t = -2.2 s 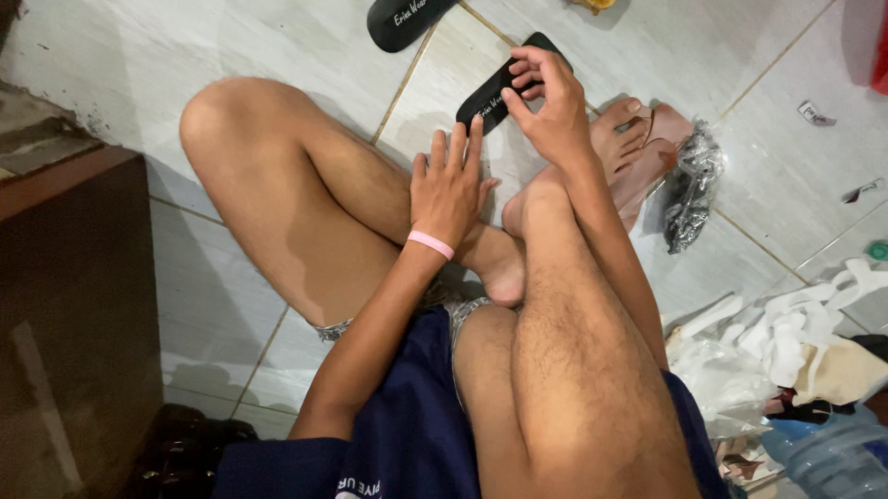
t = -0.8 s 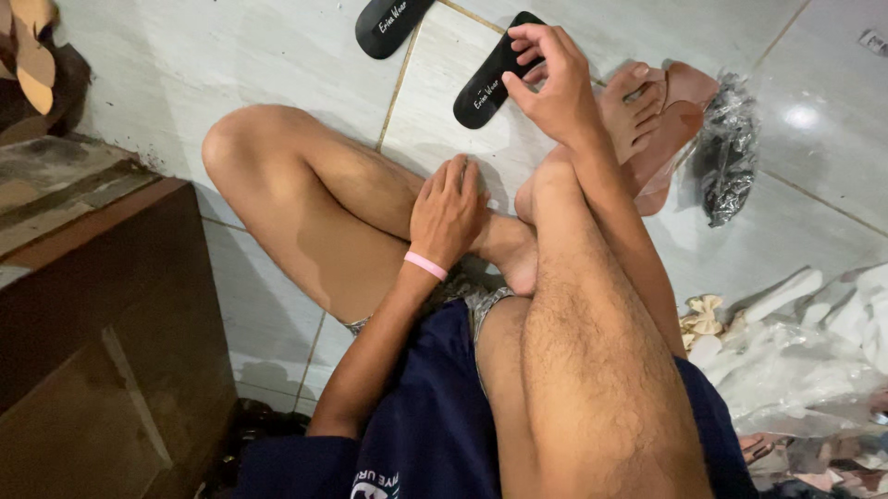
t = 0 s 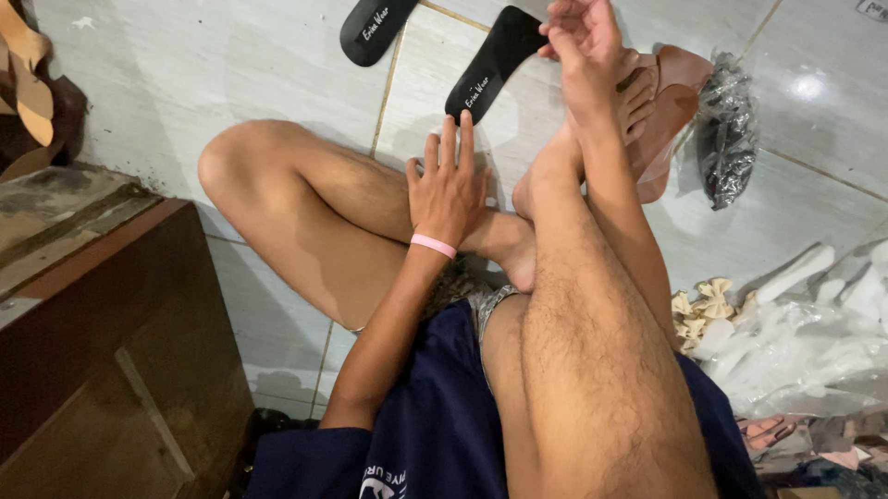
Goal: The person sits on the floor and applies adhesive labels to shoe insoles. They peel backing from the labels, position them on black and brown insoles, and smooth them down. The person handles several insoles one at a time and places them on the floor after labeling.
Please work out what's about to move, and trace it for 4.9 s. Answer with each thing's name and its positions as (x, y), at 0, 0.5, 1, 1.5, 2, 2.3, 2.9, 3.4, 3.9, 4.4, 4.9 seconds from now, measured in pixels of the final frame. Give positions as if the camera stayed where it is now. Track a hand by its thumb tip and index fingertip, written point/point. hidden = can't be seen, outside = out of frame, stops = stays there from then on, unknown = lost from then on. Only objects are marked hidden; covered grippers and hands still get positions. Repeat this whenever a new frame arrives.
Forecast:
black insole with white lettering: (494, 64) (494, 64) (494, 64) (494, 64) (494, 64) (494, 64) (494, 64) (494, 64) (491, 64) (481, 84) (498, 87)
left hand: (486, 173)/(462, 113) (485, 175)/(464, 113) (485, 173)/(465, 110) (485, 173)/(459, 120) (483, 182)/(457, 142) (481, 175)/(458, 135) (490, 158)/(467, 99) unknown
right hand: (553, 23)/outside (535, 35)/(533, 2) (529, 44)/(524, 8) (522, 49)/(521, 7) (512, 56)/(516, 10) (500, 61)/(516, 7) (481, 83)/(506, 4) (484, 71)/(515, 1) (513, 25)/(533, 2) (532, 48)/(561, 7) (514, 92)/(566, 8)

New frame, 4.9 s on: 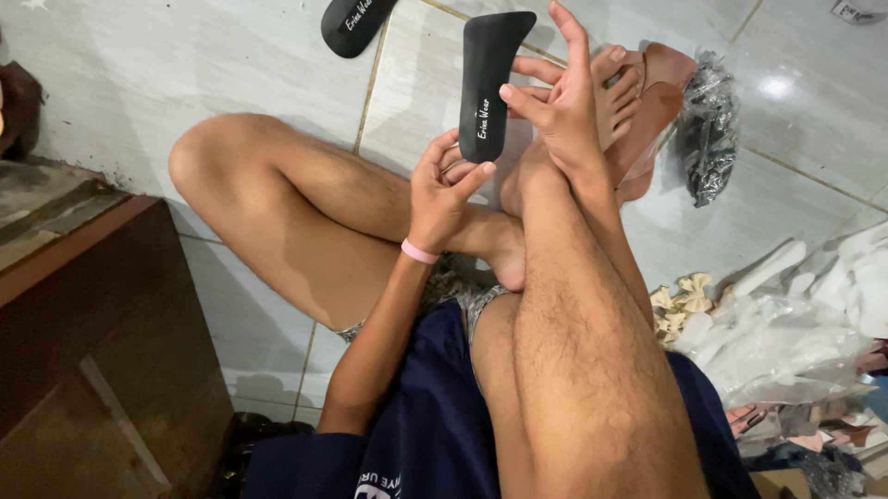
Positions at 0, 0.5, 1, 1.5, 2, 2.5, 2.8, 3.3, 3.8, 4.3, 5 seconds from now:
black insole with white lettering: (487, 85) (489, 83) (488, 83) (488, 80) (486, 84) (482, 91) (495, 75) (489, 74) (492, 60) stops
left hand: (488, 168)/(466, 126) (479, 161)/(469, 133) (473, 146)/(462, 127) (471, 143)/(461, 124) (478, 136)/(472, 122) (479, 123)/(479, 120) (477, 136)/(474, 114) (445, 114)/(441, 85) (425, 92)/(419, 67) (431, 95)/(423, 70) (379, 93)/(364, 71)
right hand: (505, 93)/(557, 7) (505, 92)/(564, 8) (502, 93)/(560, 15) (503, 92)/(561, 11) (499, 95)/(557, 15) (498, 106)/(548, 20) (510, 89)/(569, 11) (518, 69)/outside (521, 71)/(583, 2) (524, 64)/(578, 2) (525, 54)/outside

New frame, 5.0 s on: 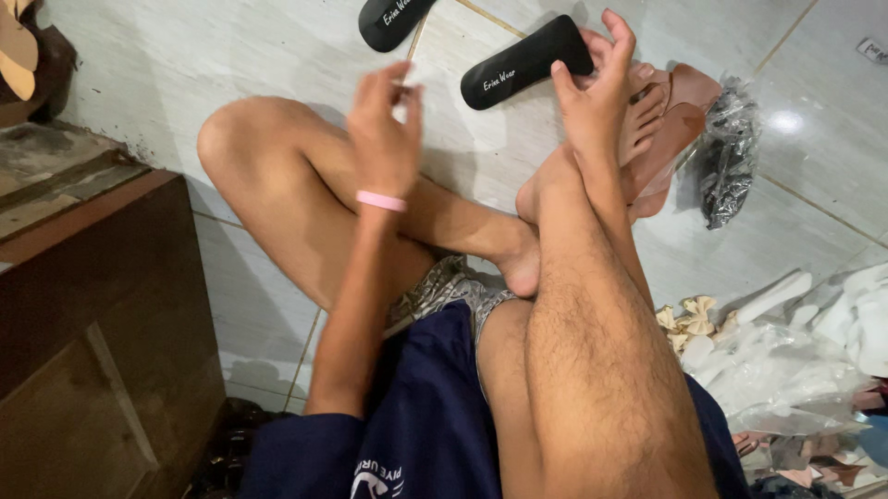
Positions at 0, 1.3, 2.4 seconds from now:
black insole with white lettering: (526, 62) (499, 66) (504, 59)
black insole with white lettering: (398, 11) (449, 31) (459, 46)
left hand: (413, 90)/(401, 67) (434, 137)/(422, 83) (456, 161)/(468, 118)
right hand: (556, 66)/(608, 16) (518, 71)/(547, 17) (514, 76)/(547, 8)

